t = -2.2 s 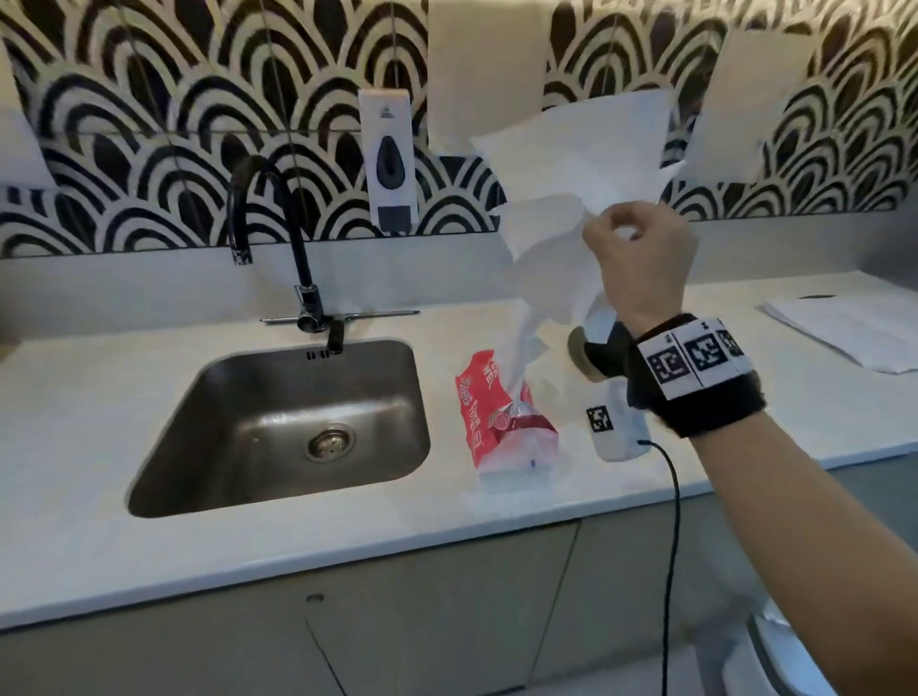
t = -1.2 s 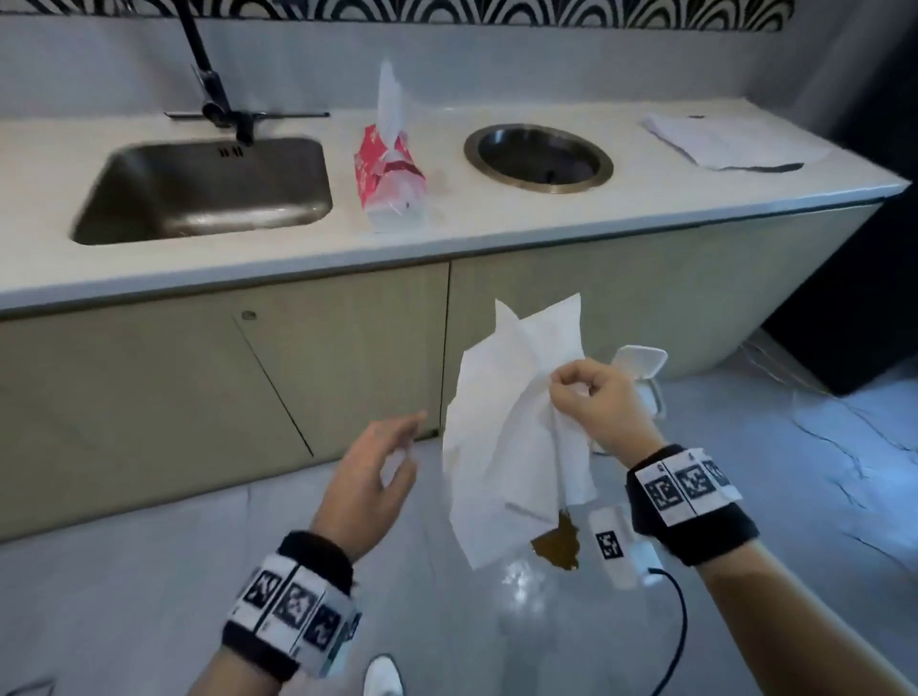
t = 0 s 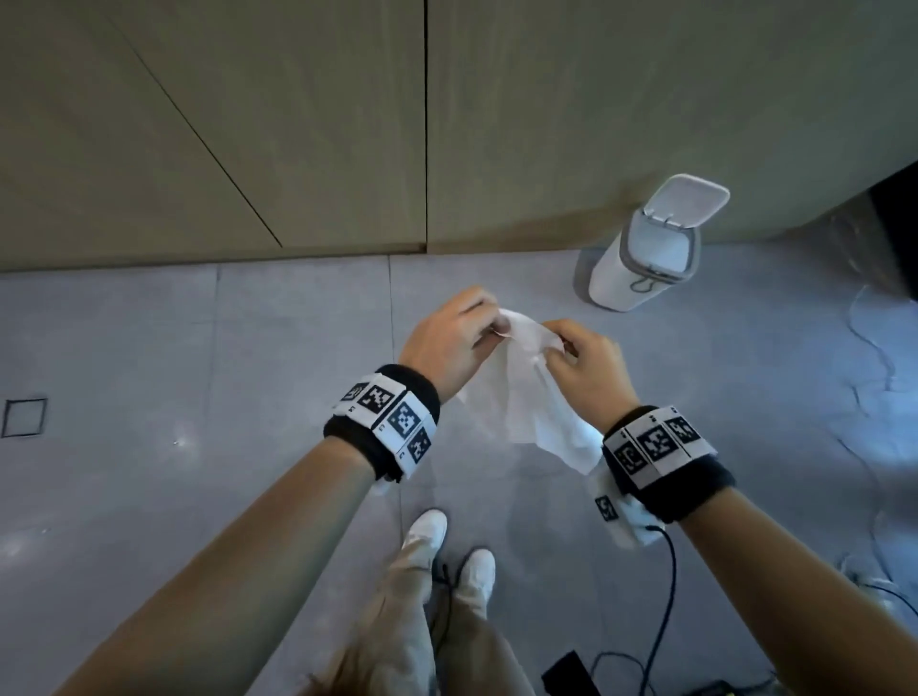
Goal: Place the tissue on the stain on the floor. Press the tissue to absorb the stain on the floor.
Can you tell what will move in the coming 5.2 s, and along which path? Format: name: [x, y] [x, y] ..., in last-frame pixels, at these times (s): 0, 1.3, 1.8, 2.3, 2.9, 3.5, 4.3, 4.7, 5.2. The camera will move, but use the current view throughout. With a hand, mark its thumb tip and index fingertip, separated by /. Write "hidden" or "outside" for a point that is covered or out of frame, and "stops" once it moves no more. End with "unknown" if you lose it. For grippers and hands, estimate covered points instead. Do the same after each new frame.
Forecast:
bunch of white paper tissues: [528, 390] [572, 419] [575, 444] [547, 469] [531, 420] [534, 406] [526, 390] stops
left hand: [507, 330]/[501, 333] [559, 392]/[560, 392] [549, 397]/[555, 398] [536, 431]/[534, 423] [528, 386]/[522, 387] [512, 375]/[513, 370] [529, 417]/[540, 395] [523, 410]/[532, 391] [523, 407]/[529, 387]
right hand: [554, 350]/[535, 335] [582, 393]/[570, 388] [566, 426]/[565, 423] [563, 429]/[556, 428] [536, 383]/[528, 385] [555, 379]/[549, 377] [551, 368]/[549, 367] stops

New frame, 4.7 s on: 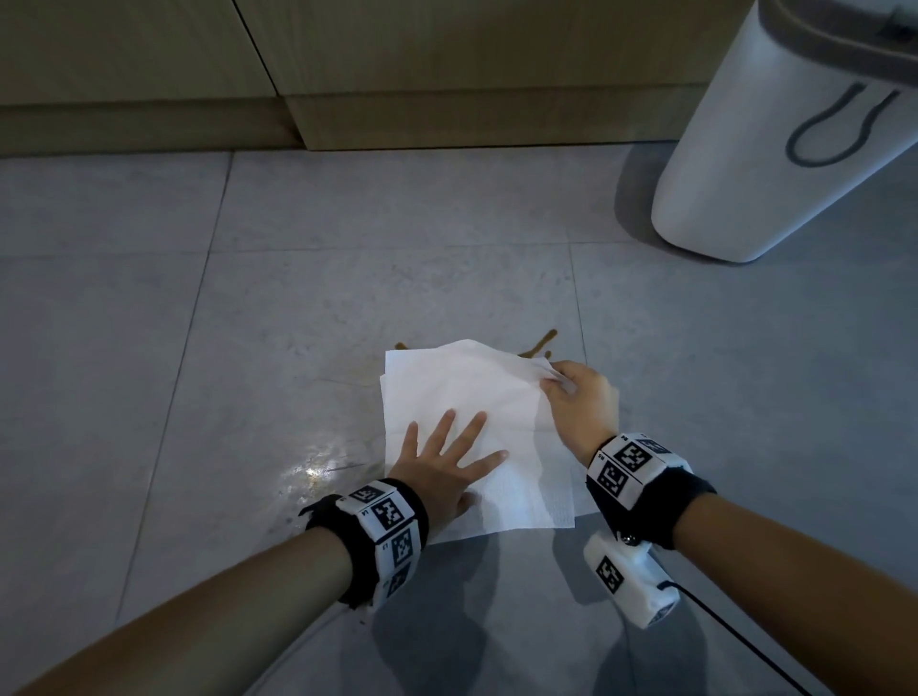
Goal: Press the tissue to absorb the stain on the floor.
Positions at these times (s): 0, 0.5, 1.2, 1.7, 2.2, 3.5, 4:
left hand: [476, 493]/[505, 443] [477, 486]/[498, 433] [453, 435]/[462, 385] [459, 426]/[464, 387] [467, 413]/[467, 375] [450, 425]/[430, 371] [443, 483]/[409, 479]
right hand: [552, 376]/[540, 373] [542, 387]/[548, 366] [484, 457]/[492, 394] [477, 434]/[490, 386] [468, 414]/[479, 379] [461, 436]/[474, 377] [434, 479]/[464, 458]

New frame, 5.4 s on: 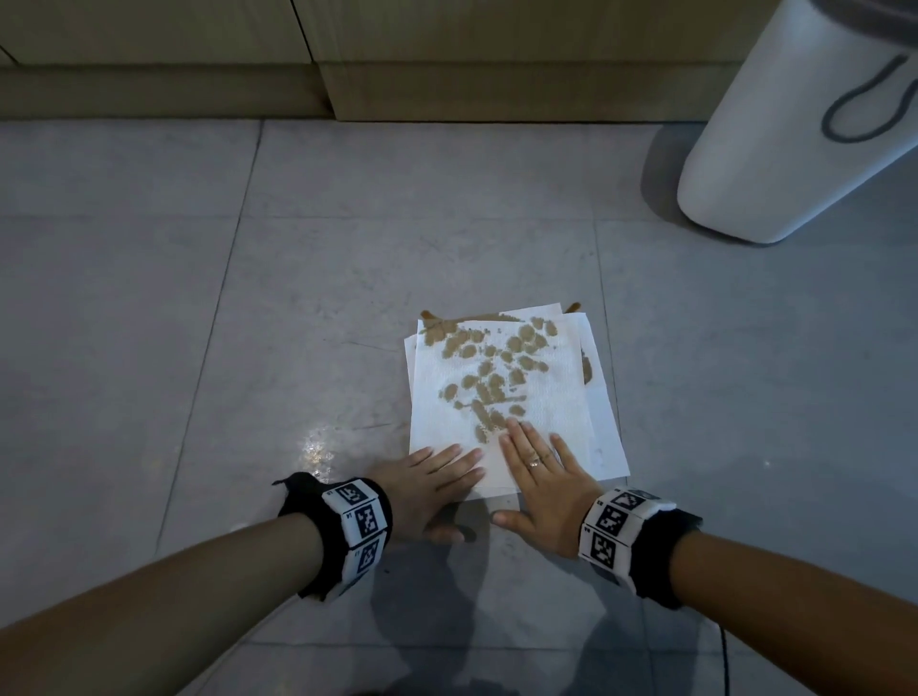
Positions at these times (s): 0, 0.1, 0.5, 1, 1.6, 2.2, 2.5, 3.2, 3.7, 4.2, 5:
left hand: [468, 534]/[484, 463] [468, 529]/[483, 465] [463, 440]/[466, 378] [461, 438]/[455, 368] [466, 441]/[450, 354] [464, 440]/[451, 353] [467, 440]/[451, 353] [467, 441]/[452, 354] [431, 352]/[442, 336] [427, 400]/[427, 357] [434, 436]/[434, 391]
right hand: [485, 499]/[510, 435] [499, 510]/[506, 429] [518, 450]/[524, 386] [517, 424]/[529, 362] [511, 383]/[533, 326] [512, 343]/[542, 311] [527, 356]/[573, 326] [529, 347]/[570, 314] [618, 328]/[609, 333] [578, 332]/[604, 325] [572, 334]/[573, 344]

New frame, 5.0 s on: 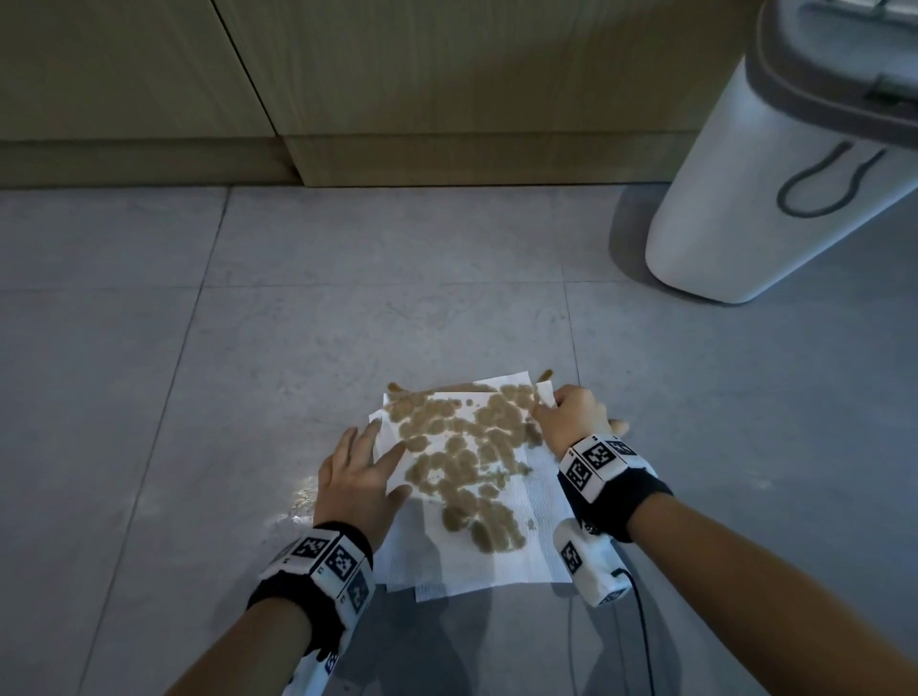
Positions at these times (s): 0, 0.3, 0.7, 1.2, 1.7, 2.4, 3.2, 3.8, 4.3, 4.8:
bunch of white paper tissues: [470, 482] [470, 481] [476, 468] [485, 452] [489, 454] [489, 456] [485, 452] [489, 450] stops
left hand: [401, 521]/[401, 470] [405, 484]/[405, 440] [414, 473]/[411, 427] [428, 547]/[426, 462] [446, 520]/[421, 487] [450, 523]/[420, 466] [454, 502]/[428, 430] [427, 450]/[415, 421] [397, 424]/[386, 424] [391, 395]/[385, 393]
right hand: [545, 404]/[546, 413] [553, 398]/[548, 405] [541, 373]/[542, 380] [529, 351]/[549, 334] [485, 450]/[523, 399] [498, 425]/[533, 378] [494, 393]/[528, 356] [463, 469]/[480, 403] [471, 483]/[485, 418] [452, 483]/[459, 418]

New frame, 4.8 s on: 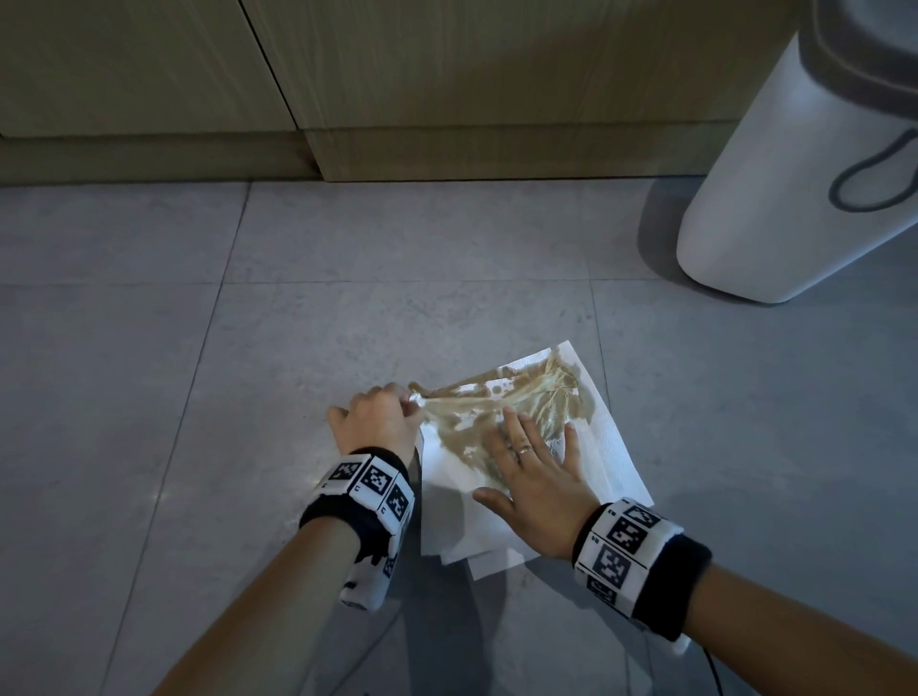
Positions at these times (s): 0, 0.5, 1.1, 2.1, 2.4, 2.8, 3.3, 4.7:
left hand: [412, 395]/[406, 393] [407, 381]/[409, 364] [443, 413]/[433, 376] [464, 506]/[459, 446] [465, 499]/[460, 446] [445, 473]/[442, 423] [413, 491]/[435, 414] [408, 515]/[436, 440]
right hand: [478, 489]/[483, 420] [460, 487]/[465, 435] [516, 485]/[531, 418] [511, 518]/[512, 439] [483, 494]/[496, 425] [472, 493]/[487, 432] [424, 505]/[438, 431] [453, 573]/[458, 471]

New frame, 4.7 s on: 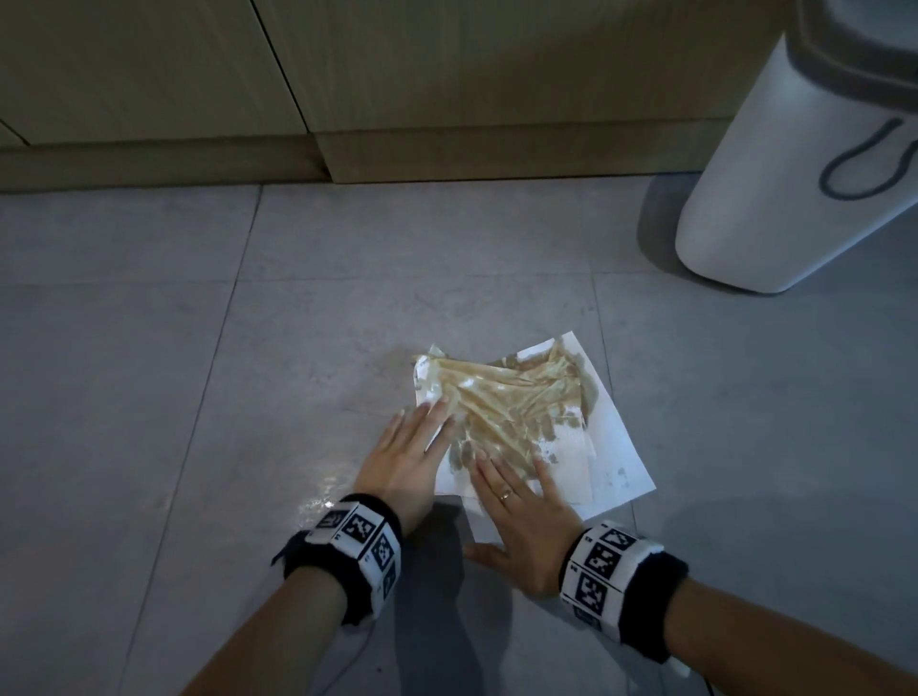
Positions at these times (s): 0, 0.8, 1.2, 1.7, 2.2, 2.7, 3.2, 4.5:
left hand: [418, 498]/[445, 427] [455, 493]/[430, 519] [429, 457]/[453, 415] [401, 469]/[455, 426] stops
right hand: [464, 546]/[467, 455] [455, 523]/[473, 451] [469, 548]/[468, 454] [440, 552]/[442, 472] [475, 539]/[494, 485] [475, 550]/[499, 508] [474, 549]/[496, 501] [505, 534]/[541, 492]

